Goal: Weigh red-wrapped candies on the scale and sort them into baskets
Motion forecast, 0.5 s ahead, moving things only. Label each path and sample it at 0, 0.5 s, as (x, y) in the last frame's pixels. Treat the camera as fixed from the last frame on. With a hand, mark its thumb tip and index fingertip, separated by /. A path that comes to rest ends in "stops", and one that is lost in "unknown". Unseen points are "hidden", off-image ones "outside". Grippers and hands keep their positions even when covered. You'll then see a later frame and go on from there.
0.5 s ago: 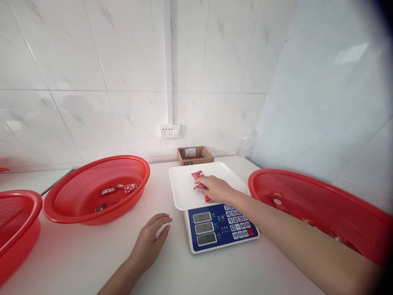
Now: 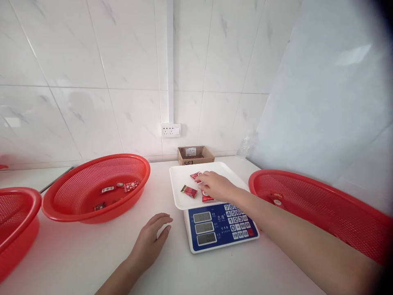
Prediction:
right hand: (201, 185)/(194, 183) (195, 195)/(188, 191)

